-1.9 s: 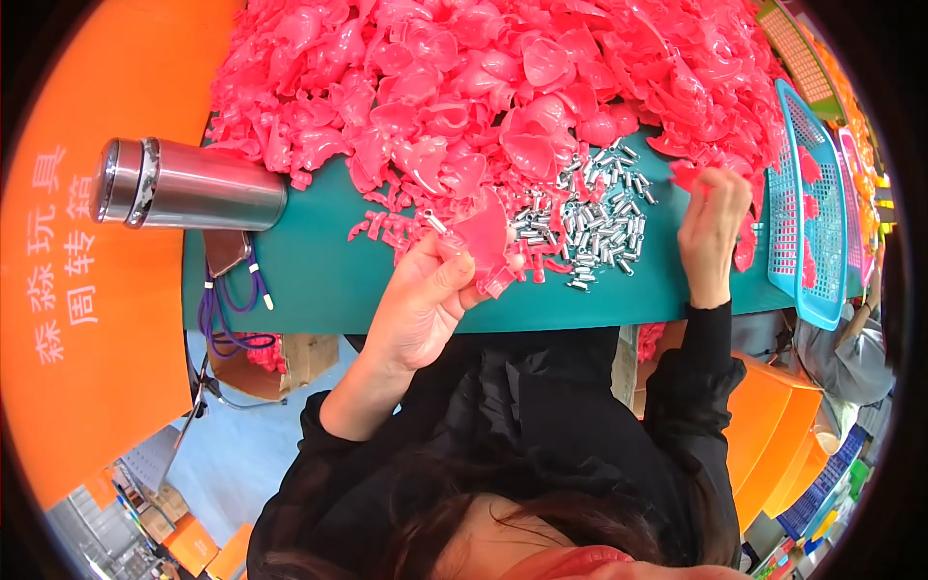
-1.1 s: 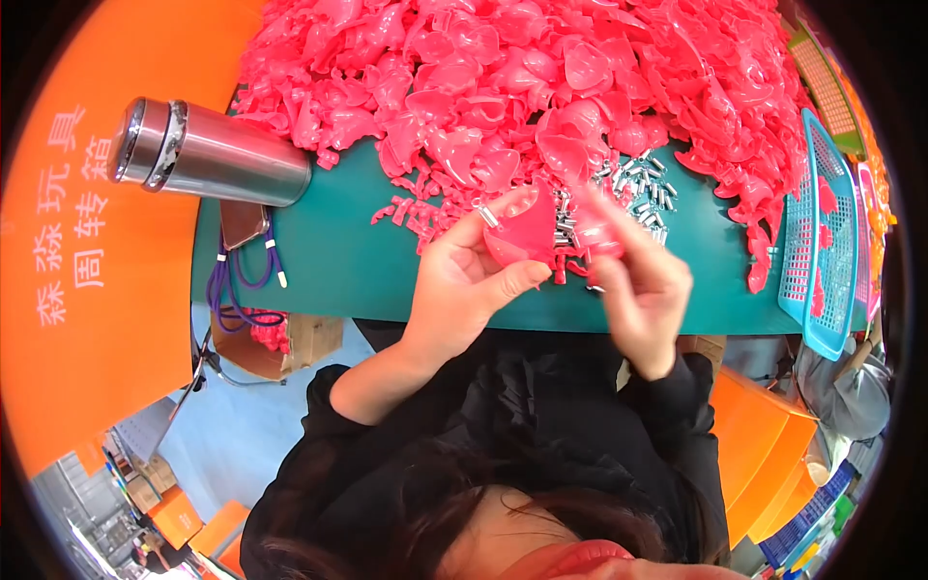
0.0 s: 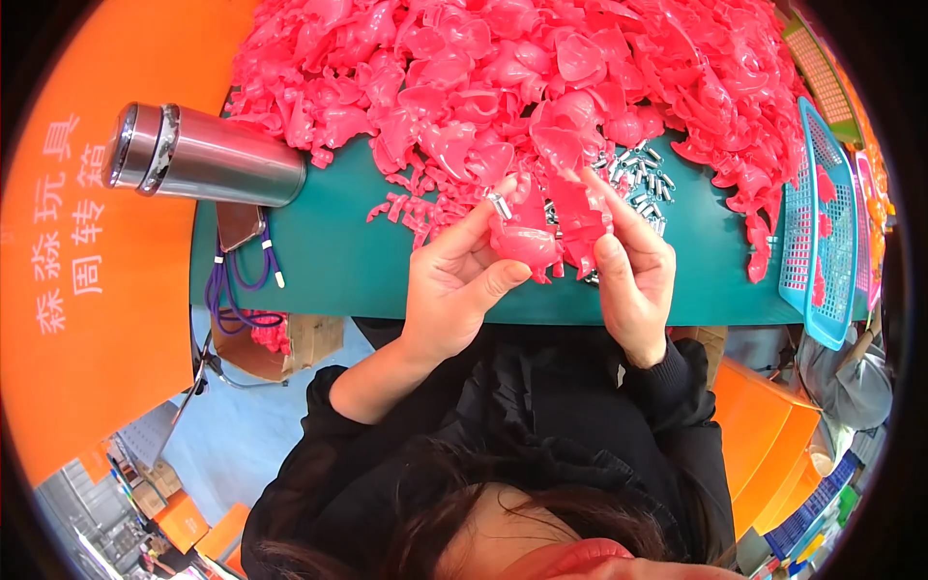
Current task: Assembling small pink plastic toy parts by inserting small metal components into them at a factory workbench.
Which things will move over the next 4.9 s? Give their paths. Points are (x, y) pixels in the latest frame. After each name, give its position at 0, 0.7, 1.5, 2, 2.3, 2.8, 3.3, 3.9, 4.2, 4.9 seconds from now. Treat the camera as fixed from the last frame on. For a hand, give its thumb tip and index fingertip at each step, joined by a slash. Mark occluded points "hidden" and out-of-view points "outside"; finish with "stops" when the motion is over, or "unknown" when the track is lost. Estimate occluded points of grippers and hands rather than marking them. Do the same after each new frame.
pink toy shell with metal tip: (523, 242) (527, 245) (522, 254) (527, 258) (526, 259) (544, 233) (546, 281) (568, 305) (656, 241) (813, 212)
pink toy half shell: (580, 222) (574, 226) (567, 232) (566, 240) (557, 245) (564, 235) (566, 282) (573, 308) (660, 244) (814, 213)
left hand: (524, 271)/(501, 182) (527, 275)/(503, 183) (518, 283)/(498, 194) (524, 287)/(504, 196) (529, 296)/(510, 203) (528, 255)/(510, 187) (540, 301)/(547, 229) (556, 314)/(522, 295) (553, 263)/(542, 204) (428, 174)/(417, 151)
right hand: (594, 240)/(588, 179) (584, 241)/(576, 180) (584, 251)/(565, 194) (579, 260)/(563, 203) (559, 271)/(553, 207) (542, 271)/(563, 195) (540, 339)/(563, 244) (556, 316)/(553, 274) (622, 267)/(646, 220) (784, 197)/(815, 199)

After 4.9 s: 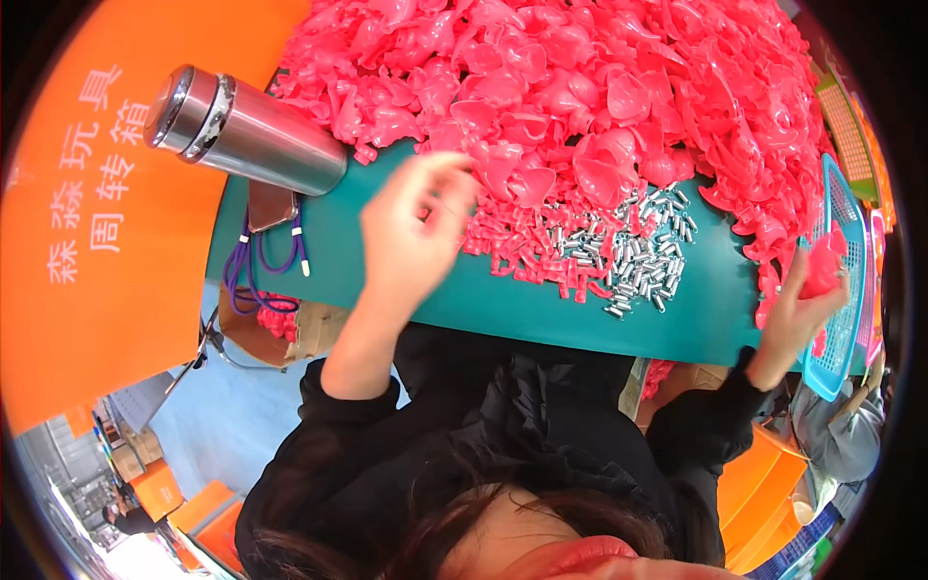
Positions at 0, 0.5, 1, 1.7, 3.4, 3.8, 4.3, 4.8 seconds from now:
pink toy body shell: hidden (450, 161) (538, 254) (509, 246) (534, 321) (536, 330) (522, 328) (492, 217)
small metal cap: hidden hidden hidden hidden (552, 290) (571, 299) (532, 239) (483, 172)
left hand: (472, 189)/(463, 165) (469, 189)/(442, 128) (541, 285)/(523, 215) (474, 236)/(505, 219) (534, 284)/(557, 299) (551, 304)/(570, 310) (538, 309)/(553, 315) (479, 223)/(490, 165)
right hand: (797, 250)/(826, 255) (835, 267)/(860, 274) (576, 274)/(571, 250) (577, 250)/(577, 237) (581, 303)/(568, 294) (573, 305)/(573, 289) (560, 309)/(558, 294) (569, 243)/(579, 227)

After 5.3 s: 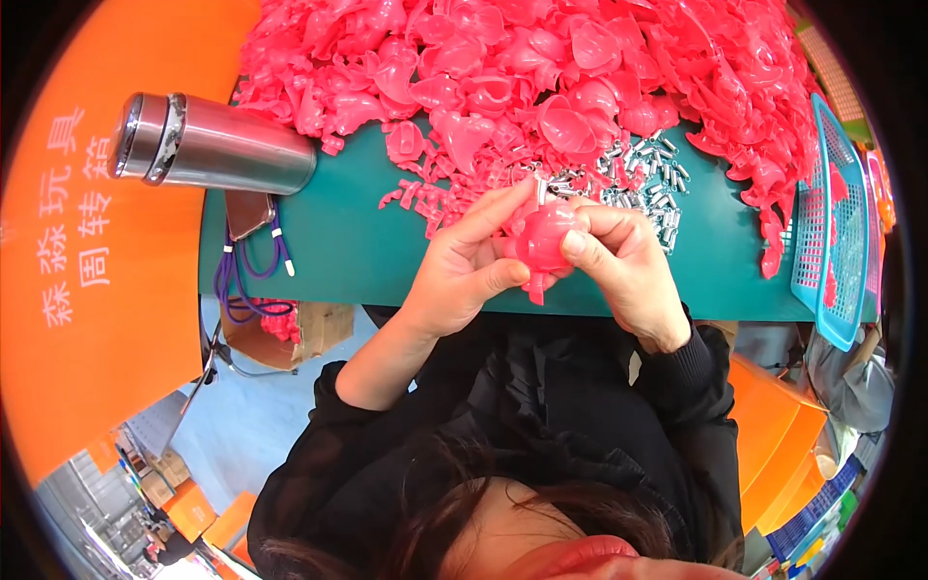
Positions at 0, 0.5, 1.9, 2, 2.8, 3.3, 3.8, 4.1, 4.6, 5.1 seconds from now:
pink toy body shell: (542, 242) (547, 243) (501, 214) (475, 198) (542, 235) (548, 250) (548, 247) (542, 248) (546, 240) (526, 211)
small metal cap: (541, 191) (550, 195) (475, 170) (443, 171) (526, 192) (539, 201) (537, 200) (533, 200) (536, 197) (499, 174)
left hand: (534, 274)/(532, 182) (535, 269)/(538, 189) (473, 197)/(493, 170) (446, 197)/(469, 169) (512, 211)/(549, 201) (520, 218)/(559, 225) (516, 213)/(557, 221) (509, 211)/(554, 225) (508, 206)/(552, 221) (478, 194)/(531, 194)
right hand: (553, 243)/(553, 260) (548, 252)/(558, 276) (542, 242)/(559, 214) (606, 193)/(618, 170) (644, 162)/(645, 158) (568, 231)/(586, 218) (579, 217)/(575, 205) (577, 238)/(566, 213) (575, 257)/(559, 211) (725, 111)/(735, 102)

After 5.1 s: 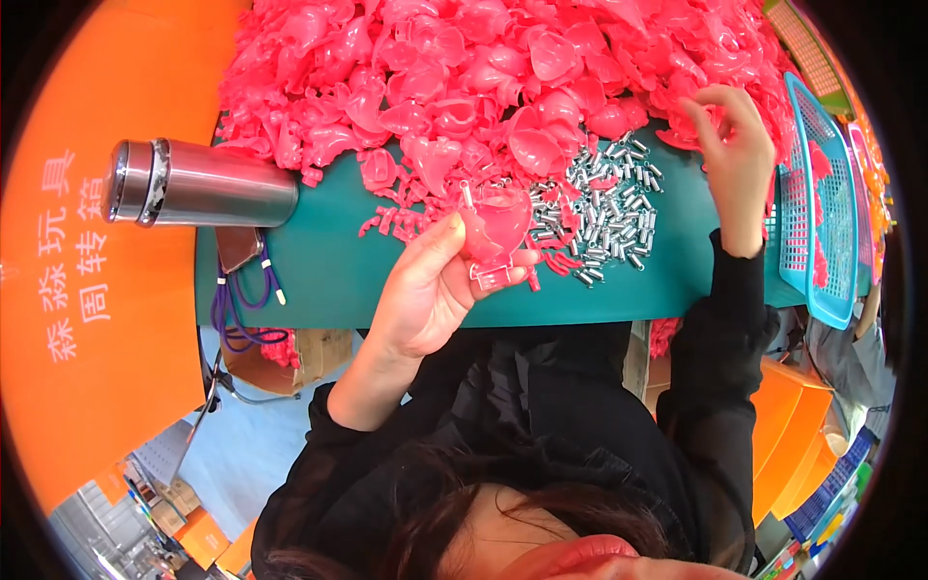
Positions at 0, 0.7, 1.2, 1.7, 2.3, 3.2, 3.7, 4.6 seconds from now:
pink toy body shell: (496, 228) (501, 229) (500, 249) (480, 220) (497, 217) (510, 209) (534, 242) (533, 262)
small metal cap: (467, 194) (470, 195) (482, 204) (440, 193) (462, 198) (487, 182) (534, 188) (527, 211)
left hand: (448, 217)/(500, 210) (463, 218)/(496, 205) (479, 232)/(507, 205) (462, 234)/(486, 185) (495, 242)/(488, 180) (502, 227)/(509, 182) (507, 260)/(516, 174) (535, 306)/(515, 200)
right hand: (691, 103)/(701, 92) (542, 269)/(543, 227) (517, 290)/(517, 262) (583, 202)/(593, 162) (603, 151)/(612, 120) (530, 248)/(534, 215) (544, 265)/(544, 268) (547, 297)/(534, 285)

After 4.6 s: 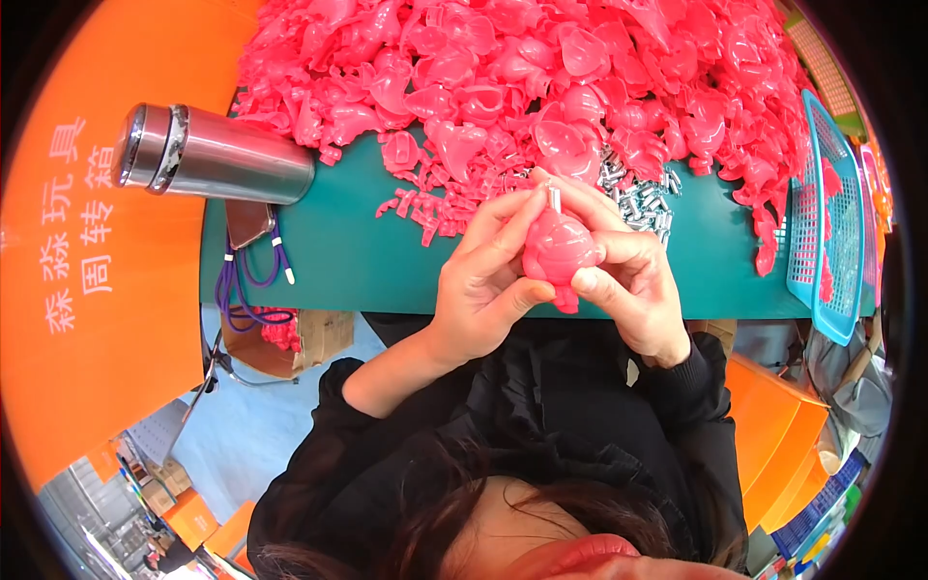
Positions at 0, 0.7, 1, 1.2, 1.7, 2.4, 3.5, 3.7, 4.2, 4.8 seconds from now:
pink toy body shell: (557, 251) (557, 230) (556, 231) (559, 240) (545, 227) (497, 196) (530, 232) (528, 230) (569, 227) (568, 258)
small metal cap: (554, 200) (554, 184) (559, 188) (564, 191) (533, 204) (460, 181) (522, 198) (517, 196) (532, 197) (559, 234)
pink toy half shell: hidden hidden hidden hidden hidden (573, 154) (562, 221) (555, 224) (584, 232) (583, 261)
left hand: (556, 296)/(542, 189) (535, 249)/(542, 173) (542, 257)/(537, 176) (545, 270)/(539, 181) (536, 251)/(527, 183) (491, 208)/(492, 162) (545, 252)/(519, 178) (535, 248)/(514, 179) (549, 253)/(537, 179) (559, 282)/(545, 213)
right hand: (569, 287)/(555, 275) (565, 255)/(566, 251) (563, 266)/(568, 265) (563, 270)/(572, 279) (549, 261)/(553, 246) (584, 202)/(595, 146) (563, 256)/(562, 185) (552, 262)/(555, 185) (539, 279)/(578, 181) (582, 290)/(591, 218)

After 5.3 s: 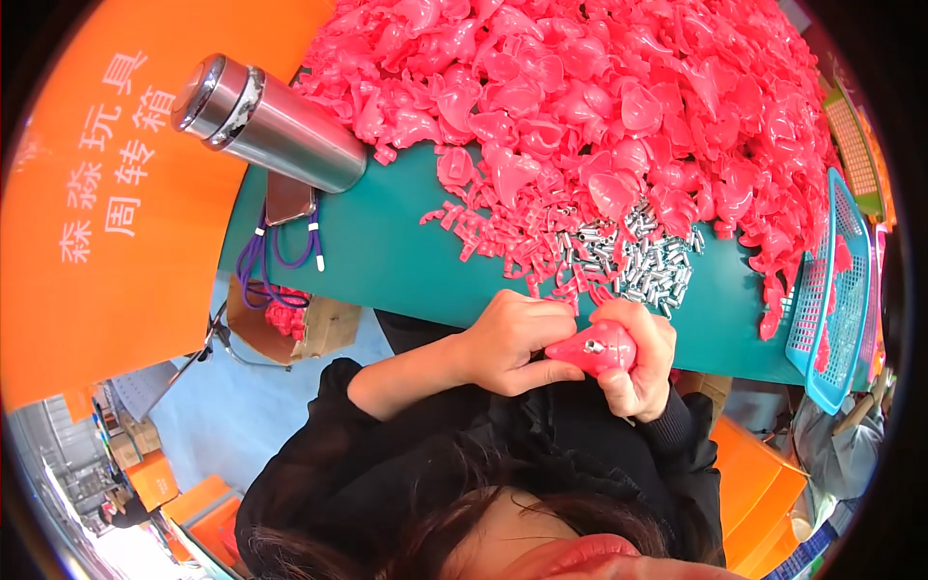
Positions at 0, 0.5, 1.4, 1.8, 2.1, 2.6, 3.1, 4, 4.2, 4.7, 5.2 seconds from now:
pink toy body shell: (594, 349) (841, 295) hidden hidden hidden hidden hidden hidden hidden hidden hidden
pink toy half shell: (606, 352) (842, 298) hidden hidden hidden hidden hidden hidden hidden hidden hidden
small round pink shell piece: (455, 167) (459, 171) (501, 243) (507, 203) (534, 249) (585, 229) hidden hidden hidden hidden hidden
pink toy body shell: hidden hidden hidden hidden hidden hidden hidden (465, 182) (477, 229) (537, 229) (575, 247)
left hand: (576, 384)/(548, 350) (471, 182)/(453, 155) (511, 250)/(516, 232) (481, 210)/(504, 189) (518, 247)/(542, 228) (430, 101)/(419, 83) (475, 152)/(463, 117) (445, 161)/(441, 158) (451, 200)/(466, 200) (489, 223)/(518, 198) (530, 238)/(565, 222)
right hand: (586, 375)/(596, 317) (833, 289)/(854, 292) (559, 204)/(563, 198) (594, 1)/outside (558, 285)/(546, 255) (597, 255)/(605, 246) (617, 236)/(620, 222) (564, 290)/(545, 269) (644, 260)/(641, 246) (628, 258)/(628, 247) (658, 234)/(654, 229)

